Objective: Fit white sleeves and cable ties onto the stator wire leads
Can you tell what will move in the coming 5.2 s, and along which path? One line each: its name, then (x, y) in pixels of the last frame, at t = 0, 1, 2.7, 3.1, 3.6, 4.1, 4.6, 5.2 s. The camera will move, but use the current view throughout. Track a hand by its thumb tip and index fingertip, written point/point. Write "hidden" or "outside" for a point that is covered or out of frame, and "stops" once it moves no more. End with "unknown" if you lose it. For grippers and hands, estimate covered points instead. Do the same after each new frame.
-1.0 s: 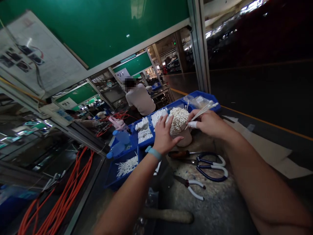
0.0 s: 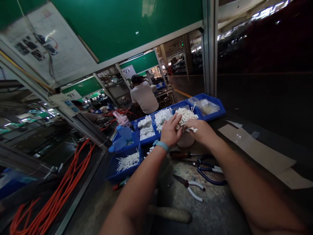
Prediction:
small bunch of white cable ties: (189, 128) (190, 135) hidden hidden hidden hidden hidden hidden
single white cable tie: hidden hidden hidden hidden hidden hidden (178, 147) (185, 142)
left hand: (181, 129)/(182, 115) (179, 133)/(181, 117) (188, 127)/(191, 116) (183, 123)/(184, 112) (191, 128)/(186, 111) (191, 129)/(193, 117) (122, 195)/(131, 181) outside

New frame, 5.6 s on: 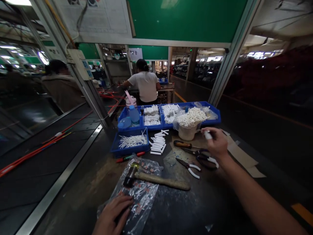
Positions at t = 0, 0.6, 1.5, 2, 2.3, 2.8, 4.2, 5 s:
single white cable tie: (202, 131) (208, 125) (201, 121) hidden hidden hidden hidden hidden
clear plastic bag of small parts: (134, 195) (134, 195) (134, 195) (134, 195) (138, 199) outside (304, 208) (307, 216)
wooden-handled mallet: (156, 180) (156, 180) (156, 180) (156, 180) (154, 179) (165, 171) stops
dark bench mat: (179, 209) (179, 209) (179, 209) (179, 209) (179, 209) (179, 209) (179, 209) (195, 164)
left hand: (130, 212)/(134, 202) (130, 211)/(133, 203) (130, 210)/(133, 202) (121, 205)/(119, 191) (116, 201)/(120, 194) outside (208, 224)/(208, 192) (197, 172)/(194, 172)
right hand: (205, 134)/(204, 130) (207, 127)/(210, 125) (198, 125)/(197, 123) (180, 165)/(175, 156) (174, 188)/(161, 180) (158, 212)/(142, 199) outside outside

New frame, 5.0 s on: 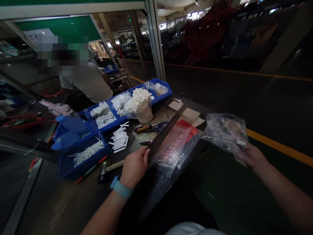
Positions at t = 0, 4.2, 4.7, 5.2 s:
dark bench mat: (161, 140) hidden (139, 188) (139, 188)

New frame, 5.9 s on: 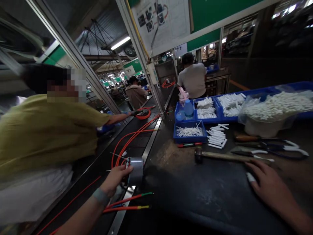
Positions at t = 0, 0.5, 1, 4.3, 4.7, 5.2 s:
stator with orange wire leads: (133, 170) (199, 182) (201, 178) (238, 197) (234, 190) (228, 180)
left hand: (134, 166)/(136, 173) (221, 187)/(213, 192) (154, 230)/(155, 183) outside unknown
right hand: (254, 177)/(247, 163) (254, 176)/(247, 165) (215, 215)/(197, 193) outside outside (267, 230)/(254, 219)

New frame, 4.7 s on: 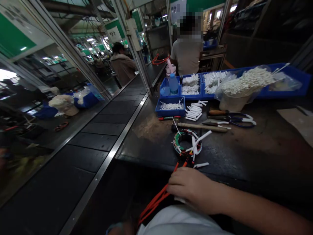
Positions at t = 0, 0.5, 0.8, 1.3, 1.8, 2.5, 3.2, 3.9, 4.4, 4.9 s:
stator with orange wire leads: (187, 145) (186, 140) (187, 140) (179, 141) stops
right hand: (175, 193)/(171, 195) (206, 170)/(200, 165) (211, 155)/(203, 155) (188, 156)/(182, 154) (189, 155)/(183, 153) (189, 160)/(180, 160) (188, 152)/(187, 154) (202, 163)/(190, 161) (197, 161)/(185, 154) (207, 154)/(199, 149)

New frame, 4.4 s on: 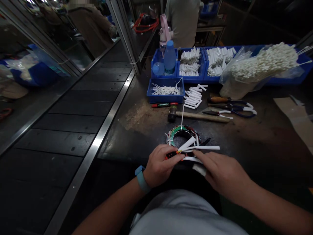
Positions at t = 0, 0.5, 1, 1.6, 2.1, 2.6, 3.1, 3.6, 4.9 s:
left hand: (175, 159)/(184, 156) (170, 166)/(171, 156) (173, 163)/(184, 153) (169, 172)/(173, 162) (168, 170)/(173, 164) (170, 162)/(174, 155) (169, 161)/(177, 151) (173, 168)/(176, 160) (168, 164)/(180, 151)
right hand: (206, 163)/(191, 154) (221, 156)/(211, 150) (213, 143)/(201, 143) (212, 143)/(201, 139) (192, 138)/(186, 145) (194, 134)/(187, 138) (196, 133)/(191, 137) (217, 163)/(209, 158) (206, 140)/(201, 142)

